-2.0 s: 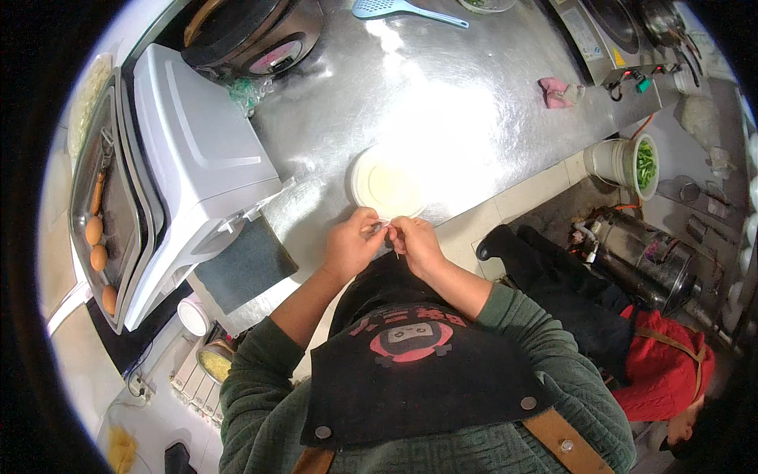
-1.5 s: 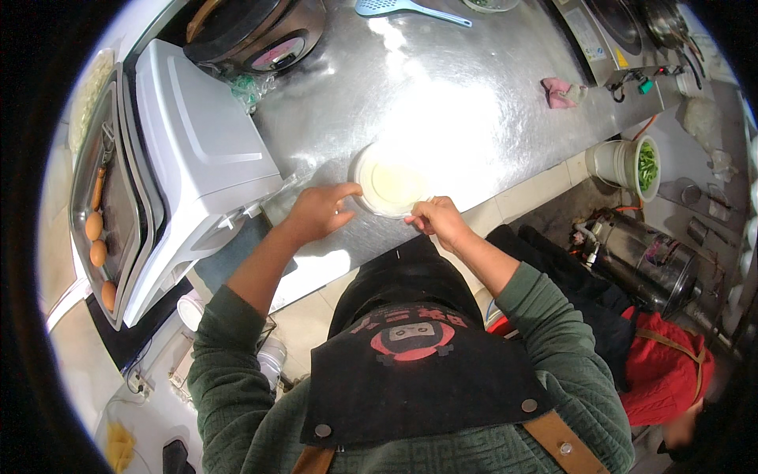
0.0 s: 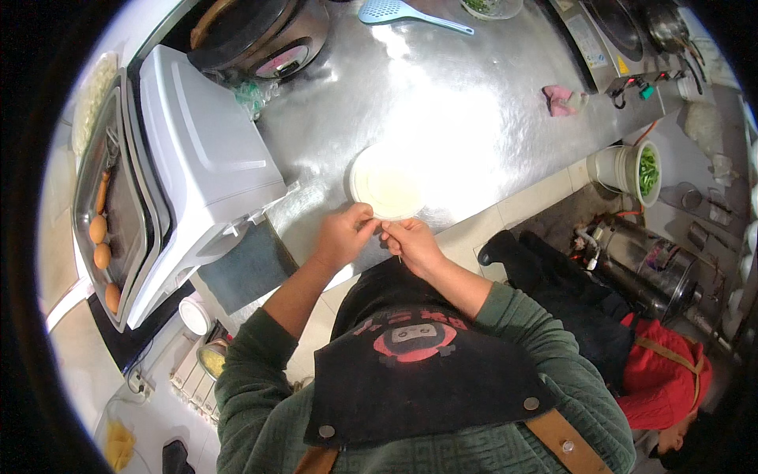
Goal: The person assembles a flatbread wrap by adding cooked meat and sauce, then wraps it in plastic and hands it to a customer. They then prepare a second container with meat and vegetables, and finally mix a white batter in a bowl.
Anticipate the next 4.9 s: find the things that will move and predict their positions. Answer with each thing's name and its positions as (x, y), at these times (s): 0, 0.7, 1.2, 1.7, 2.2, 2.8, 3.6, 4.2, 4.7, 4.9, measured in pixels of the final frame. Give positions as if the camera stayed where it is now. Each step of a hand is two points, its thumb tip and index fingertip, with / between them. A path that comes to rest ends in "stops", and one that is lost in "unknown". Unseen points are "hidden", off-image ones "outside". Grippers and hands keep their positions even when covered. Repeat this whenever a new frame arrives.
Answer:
clear lidded tub of pale porridge: (387, 182) (387, 182) (387, 182) (387, 182) (387, 182) (387, 182) (387, 182) (406, 170) (327, 266) (279, 314)
small roll of cling film: hidden hidden hidden (358, 195) outside hidden hidden hidden hidden hidden
pink cleaning rag: (563, 101) (563, 101) (563, 101) (563, 101) (563, 101) (541, 96) (546, 91) (550, 100) stops
left hand: (374, 222)/(368, 213) (372, 219)/(370, 214) (368, 210)/(368, 206) (348, 163)/(352, 159) unknown
right hand: (387, 224)/(386, 231) (386, 218)/(381, 226) (389, 214)/(383, 222) (414, 205)/(411, 213) (499, 170)/(490, 171) (537, 107)/(546, 95) (547, 95)/(558, 78) (438, 150)/(439, 157) (357, 247)/(354, 246) (299, 302)/(301, 301)

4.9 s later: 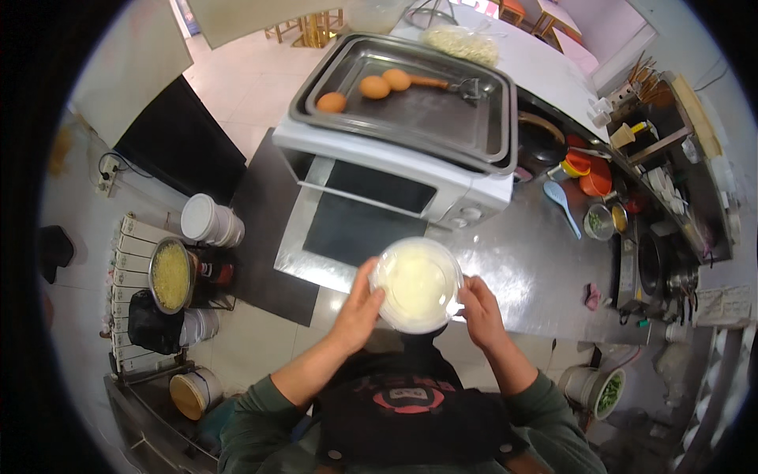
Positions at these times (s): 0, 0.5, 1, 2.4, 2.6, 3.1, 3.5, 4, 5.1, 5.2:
clear lidded tub of pale porridge: (416, 284) (248, 255) (184, 210) (223, 34) (229, 20) (222, 8) (198, 16) (160, 38) (91, 116) (87, 124)
left hand: (382, 290)/(377, 260) (223, 254)/(246, 243) (168, 219)/(185, 209) (213, 40)/(223, 41) (220, 27)/(228, 30) (214, 13)/(219, 17) (193, 21)/(196, 25) (158, 43)/(159, 47) (89, 120)/(89, 127) (86, 128)/(85, 135)
right hand: (461, 286)/(455, 288) (295, 243)/(294, 248) (206, 188)/(208, 194) outside outside outside (210, 5)/(210, 9) (168, 30)/(167, 34) (97, 109)/(97, 110) (93, 117)/(94, 117)

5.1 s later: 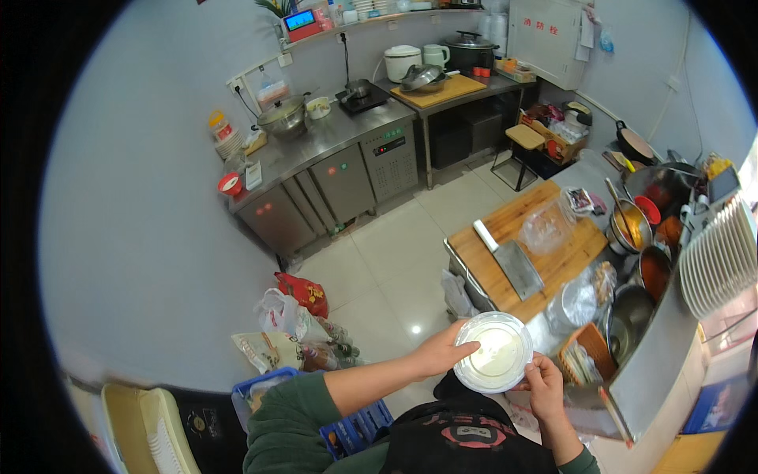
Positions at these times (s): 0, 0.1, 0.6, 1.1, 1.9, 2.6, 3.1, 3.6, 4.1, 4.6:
clear lidded tub of pale porridge: (493, 352) (487, 322) (457, 212) (482, 172) (554, 222) (545, 234) (547, 222) (547, 222) hidden hidden
clear lidded tub with red sauce packet and napkin: (579, 200) (579, 200) (579, 200) (579, 200) (579, 200) (579, 200) (575, 203) (576, 202) (546, 230) (537, 240)
clear plastic carrier bag: (547, 225) (547, 225) (547, 225) (547, 225) (547, 225) (547, 225) (547, 225) (547, 225) (547, 225) (540, 239)
left hand: (478, 344)/(478, 325) (473, 315)/(472, 299) (444, 211)/(445, 206) (471, 167)/(479, 170) (547, 214)/(553, 222) (535, 218)/(546, 228) (567, 195)/(567, 196) (573, 193)/(578, 198) (546, 219)/(556, 228) (552, 225)/(554, 227)
right hand: (527, 364)/(522, 366) (521, 338)/(518, 341) (489, 237)/(484, 237) (497, 205)/(495, 207) (548, 253)/(543, 257) (535, 261)/(532, 268) (576, 219)/(578, 231) (573, 216)/(575, 230) (542, 236)/(541, 251) (522, 254)/(520, 258)

